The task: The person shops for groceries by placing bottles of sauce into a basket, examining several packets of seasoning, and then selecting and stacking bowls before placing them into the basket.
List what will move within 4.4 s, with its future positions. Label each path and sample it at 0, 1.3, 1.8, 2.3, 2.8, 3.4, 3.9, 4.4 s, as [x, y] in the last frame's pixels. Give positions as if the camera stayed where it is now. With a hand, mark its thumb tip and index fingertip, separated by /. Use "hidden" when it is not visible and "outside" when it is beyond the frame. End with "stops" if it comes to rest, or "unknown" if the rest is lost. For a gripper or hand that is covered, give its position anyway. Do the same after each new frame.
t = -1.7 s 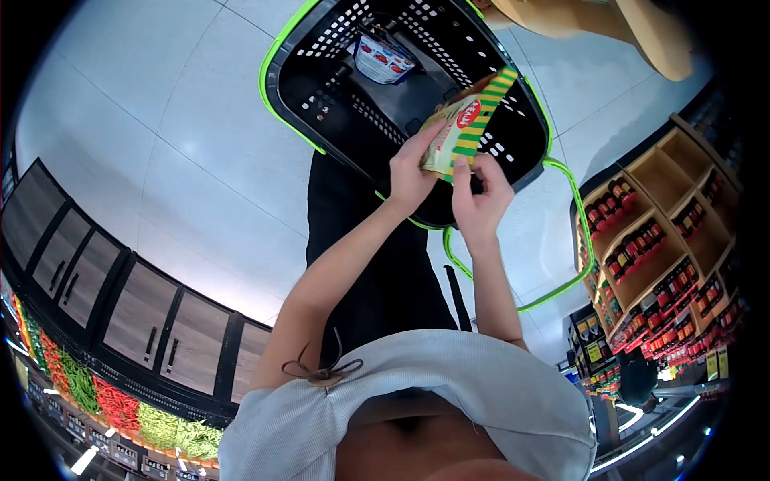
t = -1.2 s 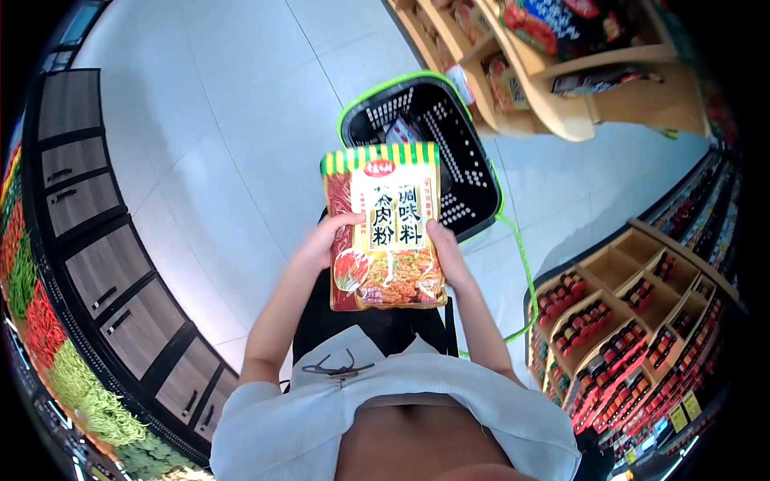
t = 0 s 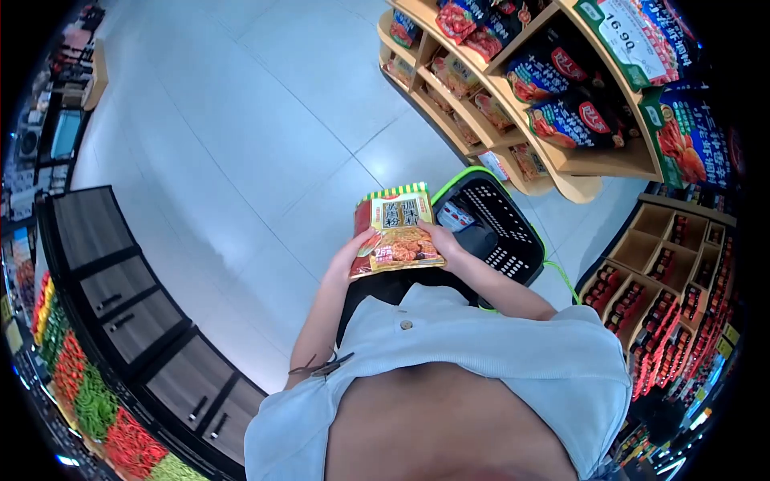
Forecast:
yellow seasoning packet with green stripes: [395, 231] outside outside [273, 38] [387, 95] [488, 135] [496, 116] [483, 108]
left hand: [373, 231]/[382, 232] outside outside [275, 18]/[290, 24] [382, 73]/[393, 81] [473, 116]/[480, 117] [481, 101]/[481, 100] [487, 90]/[486, 94]
right hand: [418, 222]/[409, 230] outside outside [259, 77]/[275, 70] [373, 140]/[391, 152] [487, 156]/[479, 144] [502, 128]/[493, 123] [497, 117]/[492, 117]

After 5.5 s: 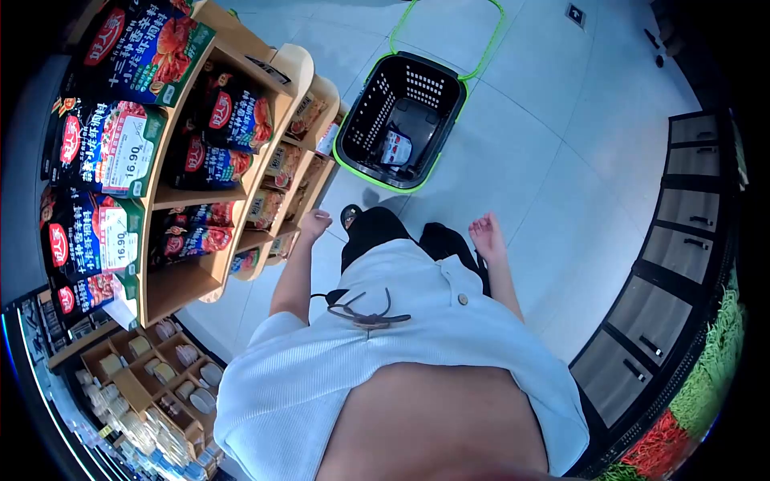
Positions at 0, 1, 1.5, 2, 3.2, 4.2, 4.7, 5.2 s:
spicy crayfish seasoning pouch with red bottom: [395, 148] [395, 148] [395, 148] [391, 147] [439, 89] [505, 65] [522, 117] [444, 202]
thirteen-spice crayfish seasoning pouch with green bottom: hidden hidden hidden [388, 140] [440, 48] hidden hidden hidden
left hand: [330, 221]/[327, 218] [386, 141]/[387, 145] [420, 122]/[420, 125] [377, 144]/[381, 144] [446, 44]/[440, 38] [553, 4]/outside [660, 174]/[587, 182] [567, 228]/[514, 239]
right hand: [492, 215]/[487, 219] [481, 62]/[470, 64] [403, 89]/[410, 92] [394, 131]/[392, 134] [458, 62]/[422, 63] [520, 17]/[502, 19] [587, 58]/[577, 75] [497, 151]/[473, 161]

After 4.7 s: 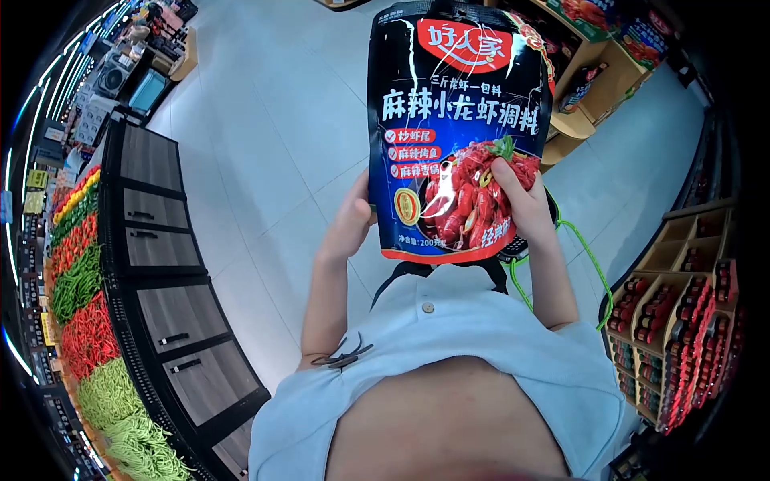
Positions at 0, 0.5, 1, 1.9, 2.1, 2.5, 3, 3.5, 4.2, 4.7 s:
spicy crayfish seasoning pouch with red bottom: [457, 135] [415, 92] [408, 35] outside outside outside outside outside outside outside
left hand: [360, 205]/[387, 168] [363, 119]/[372, 111] [378, 41]/[380, 39] outside outside outside outside outside outside outside
right hand: [497, 162]/[482, 157] [436, 89]/[436, 89] [426, 15]/[425, 23] outside outside outside outside outside outside outside

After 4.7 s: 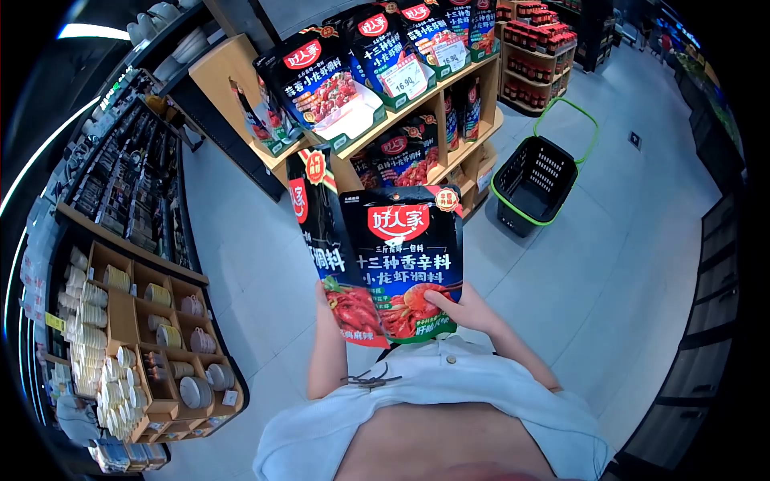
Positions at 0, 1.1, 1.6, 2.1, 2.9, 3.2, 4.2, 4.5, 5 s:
spicy crayfish seasoning pouch with red bottom: [327, 255] [366, 197] [400, 243] [469, 225] [469, 150] [428, 181] [389, 185] stops
thirteen-spice crayfish seasoning pouch with green bottom: [404, 265] [431, 252] [440, 285] [436, 241] [525, 191] [485, 198] [436, 191] [437, 186] [432, 191]
left hand: [325, 270]/[346, 254] [337, 228]/[343, 216] [363, 271]/[361, 241] [431, 249]/[433, 240] [460, 172]/[457, 170] [415, 195]/[409, 187] [407, 197]/[398, 198] [404, 200]/[393, 201] [400, 206]/[381, 211]
right hand: [428, 293]/[424, 286] [430, 260]/[434, 268] [448, 270]/[447, 263] [504, 246]/[507, 239] [499, 162]/[499, 171] [454, 175]/[452, 181] [404, 168]/[402, 169] [400, 167]/[416, 169] [400, 167]/[412, 168]

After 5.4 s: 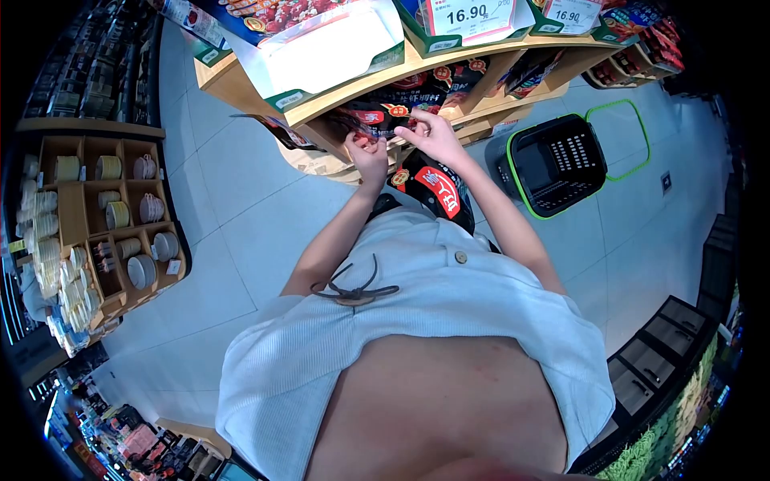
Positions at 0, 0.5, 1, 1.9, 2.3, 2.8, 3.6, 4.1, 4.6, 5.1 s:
spicy crayfish seasoning pouch with red bottom: [375, 120] [379, 113] [383, 119] [413, 103] stops
thirteen-spice crayfish seasoning pouch with green bottom: [438, 190] [424, 183] [421, 176] [532, 205] [531, 211] [482, 205] [394, 176] [399, 179] [428, 187] [552, 222]
left hand: [384, 138]/[356, 130] [384, 119]/[382, 118] [369, 124]/[371, 126] [498, 232]/[508, 189] [515, 230]/[516, 215] [409, 189]/[393, 171] [344, 119]/[359, 121] [344, 125]/[361, 126] [363, 149]/[368, 151] [504, 229]/[502, 203]
right hand: [397, 132]/[406, 122] [398, 122]/[412, 122] [406, 115]/[414, 109] [588, 198]/[572, 191] [574, 195]/[559, 183] [507, 154]/[505, 180] [386, 136]/[397, 136] [395, 140]/[396, 140] [439, 148]/[441, 163] [594, 216]/[574, 217]

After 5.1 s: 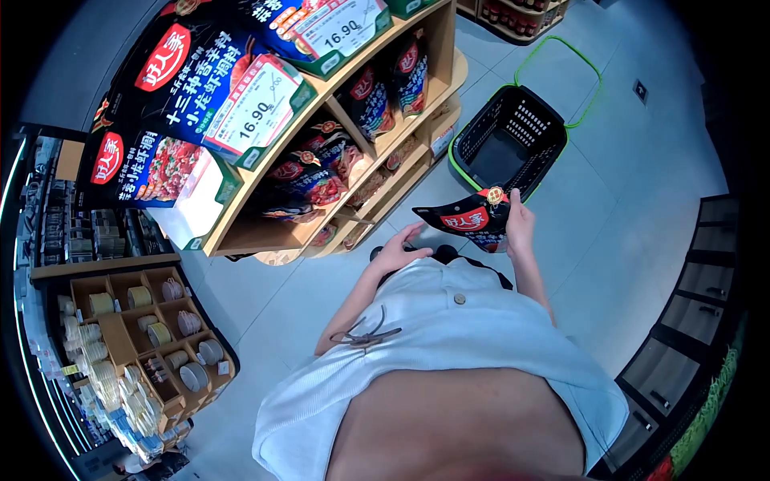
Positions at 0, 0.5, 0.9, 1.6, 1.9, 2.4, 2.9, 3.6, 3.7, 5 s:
thirteen-spice crayfish seasoning pouch with green bottom: [472, 221] [475, 146] [459, 77] [455, 57] [440, 28] [411, 39] [394, 43] [414, 69] [406, 71] [136, 174]
left hand: [429, 251]/[424, 226] [463, 176]/[455, 151] [449, 113]/[439, 88] [435, 71]/[426, 60] [408, 37]/[398, 26] [393, 43]/[371, 32] [412, 83]/[395, 76] [425, 112]/[414, 112] [413, 124]/[398, 117] [85, 208]/[102, 190]
right hand: [517, 190]/[497, 203] [543, 111]/[517, 111] [495, 67]/[504, 51] [476, 25]/[467, 17] outside [440, 52]/[428, 41] [431, 46]/[424, 46] [444, 94]/[436, 74] [434, 99]/[423, 79] [245, 76]/[252, 80]

